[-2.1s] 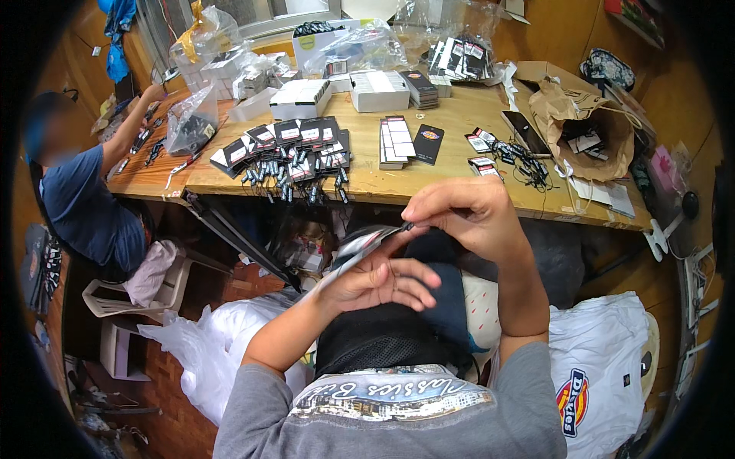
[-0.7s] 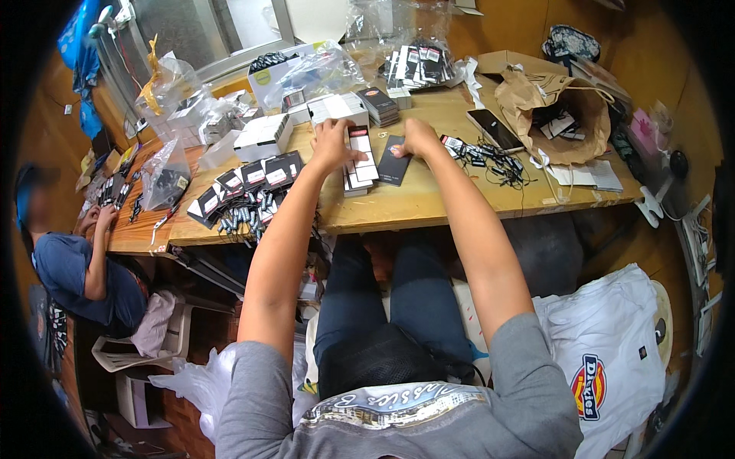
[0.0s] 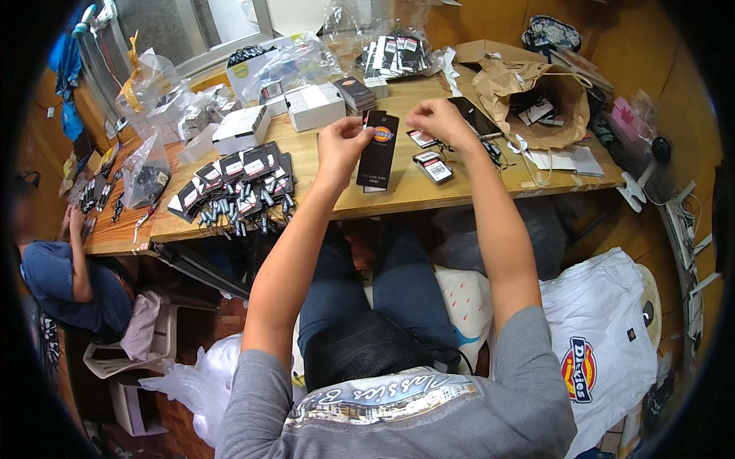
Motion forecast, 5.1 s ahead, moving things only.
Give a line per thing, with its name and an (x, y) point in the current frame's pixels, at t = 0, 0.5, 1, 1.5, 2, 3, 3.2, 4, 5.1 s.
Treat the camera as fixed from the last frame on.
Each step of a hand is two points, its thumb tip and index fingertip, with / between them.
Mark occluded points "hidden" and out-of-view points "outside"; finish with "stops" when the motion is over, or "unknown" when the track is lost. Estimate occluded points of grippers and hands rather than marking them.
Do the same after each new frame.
black Dickies hang tag: (378, 151) (381, 171) (387, 190) (385, 223) (419, 234) (355, 252) (344, 244) (354, 249) (363, 240)
small barcode tag: (421, 138) (423, 138) (383, 173) (382, 201) (425, 215) (352, 228) (359, 232) hidden hidden
black string seal fastener: hidden hidden hidden (471, 152) (441, 150) hidden hidden hidden (381, 261)
left hand: (372, 129)/(366, 124) (368, 154)/(358, 154) (373, 170)/(361, 170) (368, 199)/(365, 194) (412, 210)/(418, 194) (346, 229)/(342, 211) (350, 234)/(333, 217) (351, 249)/(359, 232) (348, 256)/(362, 233)
right hand: (405, 123)/(412, 123) (423, 134)/(424, 126) (435, 180)/(446, 149) (475, 153)/(478, 150) (455, 139)/(445, 123) (403, 215)/(400, 215) (376, 228)/(376, 225) (373, 233)/(380, 232) (376, 237)/(380, 239)

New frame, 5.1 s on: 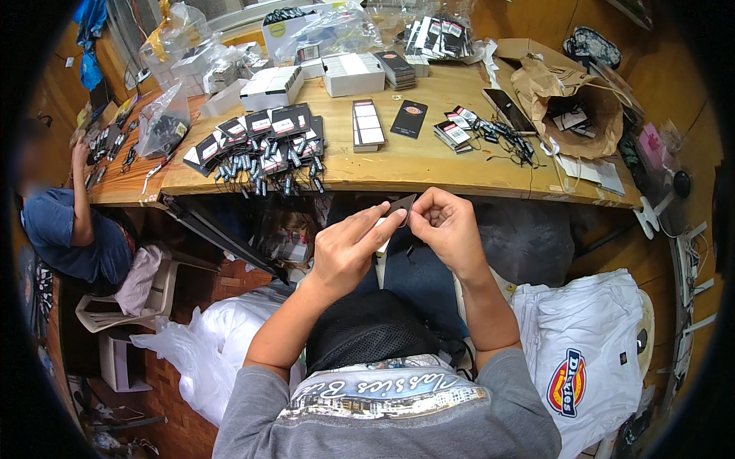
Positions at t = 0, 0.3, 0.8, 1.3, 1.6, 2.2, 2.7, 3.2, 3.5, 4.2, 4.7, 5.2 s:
black Dickies hang tag: (397, 215) (391, 213) (389, 216) (384, 223) (388, 223) (367, 227) (390, 249) (395, 245) (383, 255) (394, 267) (388, 253) (373, 275)
long tag with white labels: hidden (355, 220) hidden hidden hidden hidden (378, 262) (390, 252) (378, 260) (392, 269) (389, 254) hidden
black string seal fastener: (411, 239) (426, 222) hidden hidden hidden hidden (386, 226) (419, 225) (414, 223) (416, 226) (407, 240) (395, 246)
left hand: (377, 229)/(398, 206) (366, 215)/(374, 193) (368, 225)/(384, 206) (369, 226)/(375, 212) (370, 236)/(379, 227) (351, 209)/(351, 213) (339, 200)/(348, 196) (357, 206)/(359, 200) (392, 224)/(392, 209) (408, 230)/(395, 209) (413, 245)/(397, 198) (401, 266)/(391, 208)
right hand: (410, 213)/(413, 216) (402, 217)/(408, 219) (397, 223)/(405, 221) (396, 232)/(401, 227) (391, 232)/(397, 230) (377, 229)/(379, 226) (412, 230)/(405, 221) (432, 220)/(423, 219) (428, 219)/(423, 213) (426, 219)/(423, 216) (417, 233)/(413, 235) (404, 245)/(400, 248)

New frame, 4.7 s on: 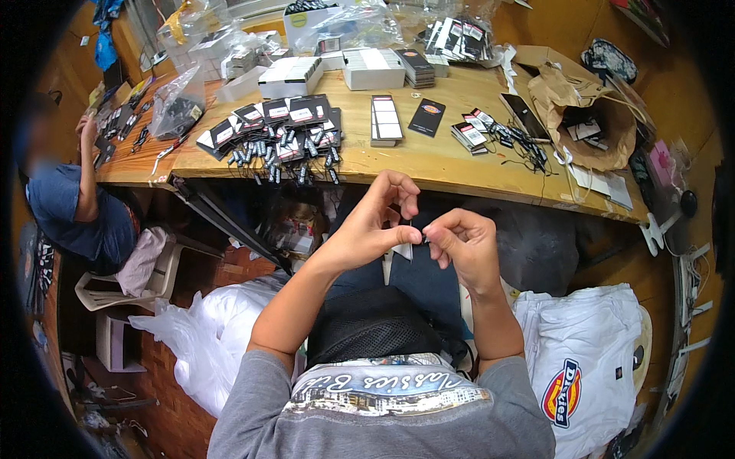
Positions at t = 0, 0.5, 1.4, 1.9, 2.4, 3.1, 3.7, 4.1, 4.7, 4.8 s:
black Dickies hang tag: (401, 248) (385, 269) (297, 115) hidden hidden hidden hidden hidden hidden hidden
black Dickies hang tag: (427, 117) (427, 117) (427, 117) (427, 119) (427, 100) (432, 139) (445, 183) (426, 205) (427, 213) (431, 214)
long tag with white labels: (386, 118) (386, 118) (386, 118) (386, 118) (388, 103) hidden hidden hidden hidden hidden
small barcode tag: hidden hidden hidden hidden (464, 134) (468, 134) (442, 163) (422, 185) (425, 195) (430, 196)
black string seal fastener: hidden hidden hidden hidden hidden hidden hidden (507, 144) (525, 98) (525, 92)
left hand: (427, 241)/(414, 194) (414, 261)/(407, 204) (279, 143)/(288, 129) (370, 114)/(362, 89) (386, 96)/(376, 75) (419, 111)/(412, 113) (429, 156)/(415, 160) (408, 177)/(401, 175) (410, 189)/(410, 181) (416, 188)/(417, 181)
right hand: (431, 230)/(427, 231) (418, 241)/(414, 243) (397, 205)/(387, 196) (433, 122)/(448, 104) (436, 83)/(442, 77) (465, 128)/(476, 128) (449, 145)/(456, 149) (509, 147)/(510, 143) (532, 93)/(528, 95) (533, 89)/(531, 87)

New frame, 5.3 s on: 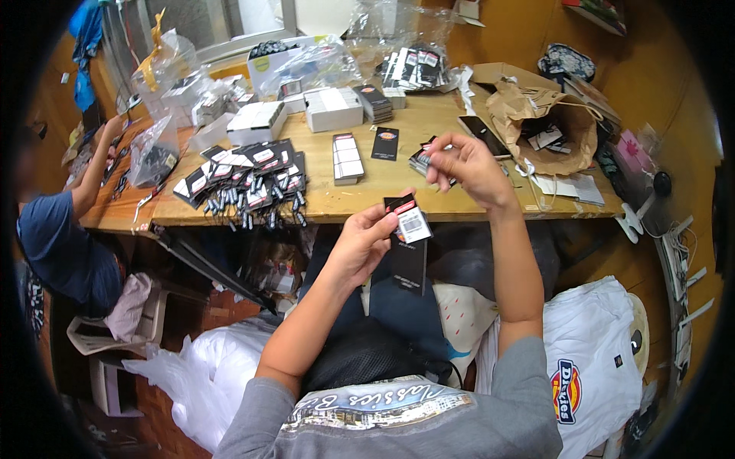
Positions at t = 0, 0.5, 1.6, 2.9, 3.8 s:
black Dickies hang tag: (409, 249) (371, 279) (341, 266) (345, 245) (337, 248)
small barcode tag: (412, 223) (389, 259) (343, 243) hidden hidden
left hand: (391, 217)/(401, 205) (375, 250)/(378, 245) (330, 241)/(329, 230) (324, 262)/(325, 237) (312, 250)/(313, 229)
right hand: (436, 155)/(432, 154) (394, 218)/(378, 229) (368, 225)/(367, 223) (353, 236)/(358, 235) (349, 250)/(355, 246)

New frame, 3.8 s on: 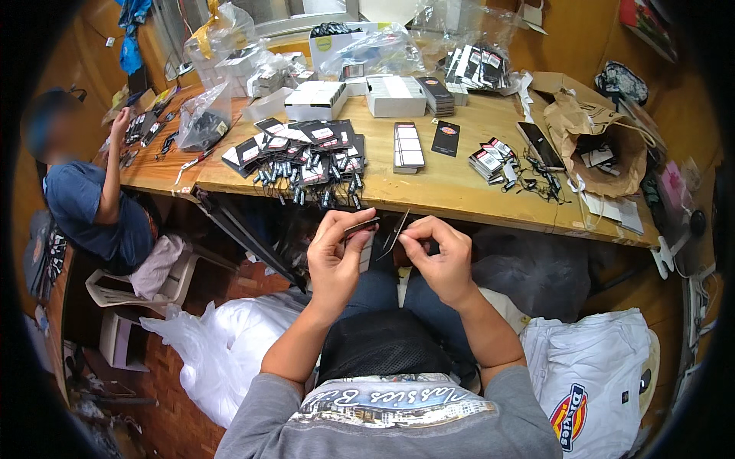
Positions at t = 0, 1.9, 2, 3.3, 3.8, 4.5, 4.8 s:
black Dickies hang tag: (394, 235) (370, 286) (370, 284) hidden hidden (394, 289) (373, 293)
black string seal fastener: hidden (386, 269) (386, 269) (409, 245) (410, 252) (407, 268) (408, 273)
left hand: (368, 234)/(373, 212) (370, 250)/(368, 252) (365, 244)/(364, 249) (394, 245)/(388, 228) (398, 257)/(395, 233) (405, 270)/(400, 229) (409, 280)/(399, 240)
right hand: (405, 239)/(412, 235) (399, 267)/(395, 254) (401, 266)/(397, 253) (423, 245)/(419, 236) (422, 250)/(418, 245) (419, 264)/(415, 259) (418, 271)/(413, 270)

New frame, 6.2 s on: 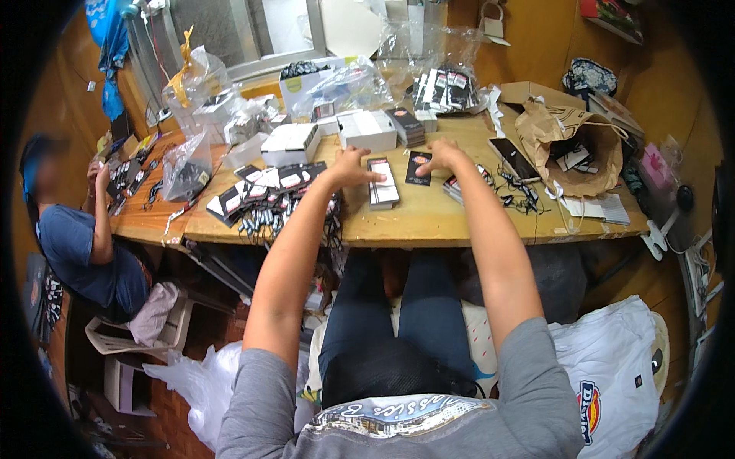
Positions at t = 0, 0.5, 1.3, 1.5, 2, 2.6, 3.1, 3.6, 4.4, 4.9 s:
black Dickies hang tag: (419, 168) (426, 148) (420, 178) (423, 190) (446, 219) (436, 273) (460, 268) (459, 269) (427, 335) (449, 301)
small barcode tag: hidden (460, 187) (459, 188) (458, 182) (444, 201) (420, 249) (441, 243) (437, 235) (411, 314) (434, 280)
black string seal fastener: hidden hidden hidden hidden hidden (511, 148) (503, 135) (538, 165) (603, 239) hidden
left hand: (382, 182)/(366, 151) (382, 171)/(374, 139) (411, 153)/(402, 146) (412, 163)/(404, 158) (436, 193)/(426, 193) (414, 234)/(416, 227) (433, 231)/(432, 224) (437, 220)/(445, 213) (415, 301)/(413, 295) (430, 268)/(427, 254)
right hand: (420, 176)/(431, 148) (428, 135)/(435, 122) (457, 177)/(469, 176) (457, 180)/(469, 175) (450, 198)/(454, 198) (518, 137)/(517, 135) (513, 130)/(505, 122) (463, 202)/(456, 191) (596, 230)/(597, 226) (490, 277)/(491, 274)

